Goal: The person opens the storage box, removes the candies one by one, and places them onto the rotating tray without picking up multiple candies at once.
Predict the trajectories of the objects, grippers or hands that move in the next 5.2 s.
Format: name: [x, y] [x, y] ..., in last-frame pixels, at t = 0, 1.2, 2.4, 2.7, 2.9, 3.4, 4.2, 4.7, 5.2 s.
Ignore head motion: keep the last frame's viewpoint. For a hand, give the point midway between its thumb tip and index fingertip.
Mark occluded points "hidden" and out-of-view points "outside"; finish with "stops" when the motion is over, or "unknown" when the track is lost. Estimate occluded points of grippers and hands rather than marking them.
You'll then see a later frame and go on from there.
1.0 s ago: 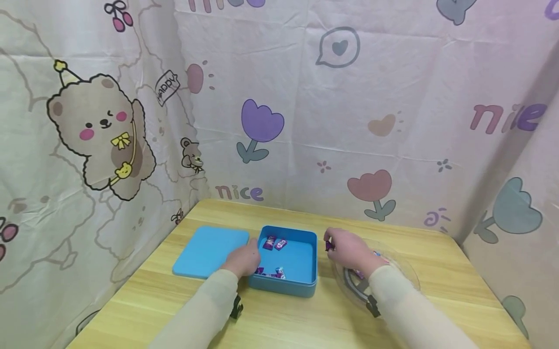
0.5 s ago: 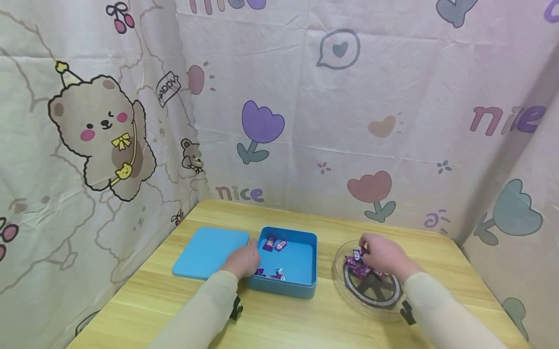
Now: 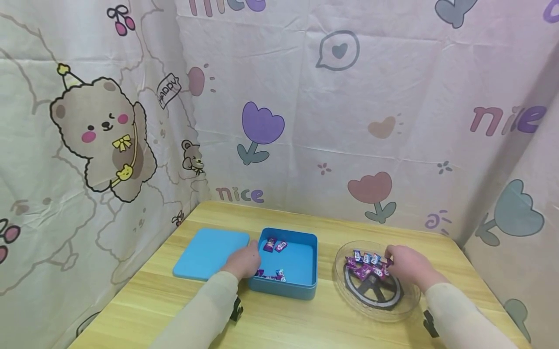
purple wrapped candy: [390, 262] [392, 267] [397, 271] stops
blue and white wrapped candy: [280, 274] [280, 274] [280, 274] [280, 274] [280, 274] [279, 272] [282, 269] [284, 268] [292, 261]
right hand: [387, 268] [386, 269] [310, 257] [292, 263] [284, 267] [272, 278] [274, 277] [276, 279] [286, 267]

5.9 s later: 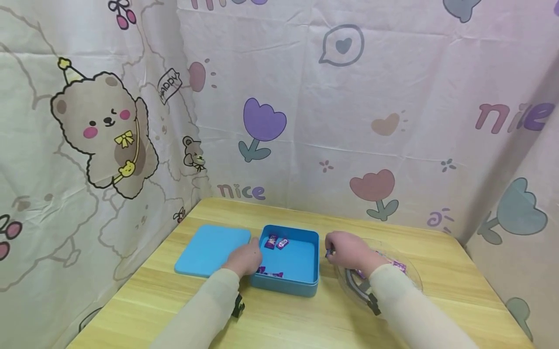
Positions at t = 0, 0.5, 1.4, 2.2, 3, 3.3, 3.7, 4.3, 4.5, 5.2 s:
blue and white wrapped candy: [329, 254] [345, 263] [343, 267] stops
purple and white wrapped candy: [282, 243] [282, 243] [282, 243] [282, 243] [282, 243] [280, 245] [281, 247] [282, 256] [283, 255] [286, 252]
right hand: [324, 257] [341, 267] [338, 265] [305, 252] [276, 247] [274, 249] [275, 254] [275, 258] [276, 259] [278, 254]

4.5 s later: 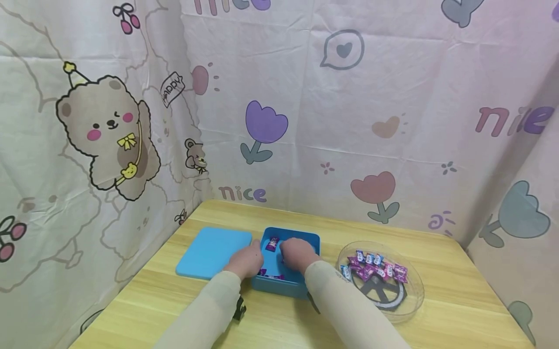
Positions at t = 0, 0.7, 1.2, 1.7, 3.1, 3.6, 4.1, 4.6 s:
purple and white wrapped candy: [284, 257] [288, 255] [302, 246] [333, 247] [356, 276] [356, 274] hidden hidden
right hand: [277, 261] [279, 257] [296, 247] [328, 250] [352, 281] [351, 276] [330, 269] [302, 266]

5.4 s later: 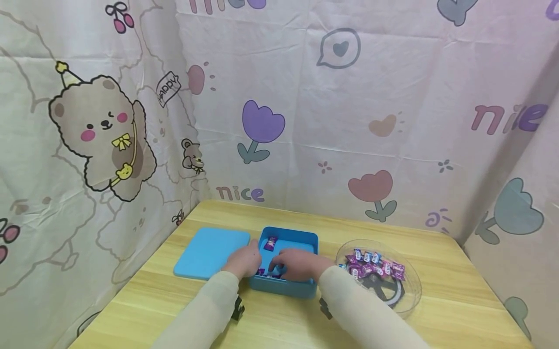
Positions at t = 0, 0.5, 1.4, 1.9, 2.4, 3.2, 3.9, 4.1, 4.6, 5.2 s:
purple wrapped candy: [276, 274] [276, 272] [277, 272] [294, 261] [312, 251] [350, 261] [367, 278] stops
right hand: [269, 280] [267, 281] [276, 273] [293, 261] [312, 253] [353, 265] [368, 284] [367, 282] [349, 272] [310, 266]

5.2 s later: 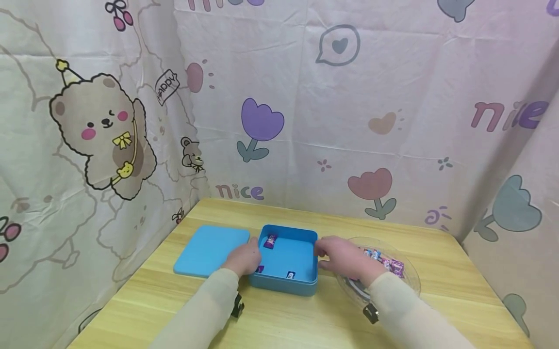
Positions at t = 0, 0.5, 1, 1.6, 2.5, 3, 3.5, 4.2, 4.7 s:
dark purple and white wrapped candy: [290, 275] [290, 275] [290, 272] [290, 271] [291, 268] [297, 258] [330, 254] [367, 263] [383, 272]
right hand: [311, 263] [293, 265] [284, 275] [282, 276] [282, 273] [291, 263] [322, 260] [363, 270] [378, 280]

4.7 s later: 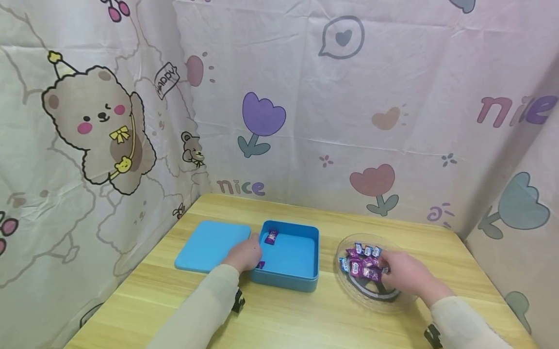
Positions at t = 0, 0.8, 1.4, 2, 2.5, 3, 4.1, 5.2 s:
purple wrapped candy: [272, 237] [272, 237] [272, 237] [272, 237] [272, 237] [272, 237] [268, 241] [280, 246]
right hand: [380, 278] [382, 283] [377, 277] [347, 264] [321, 254] [290, 248] [260, 244] [273, 251]

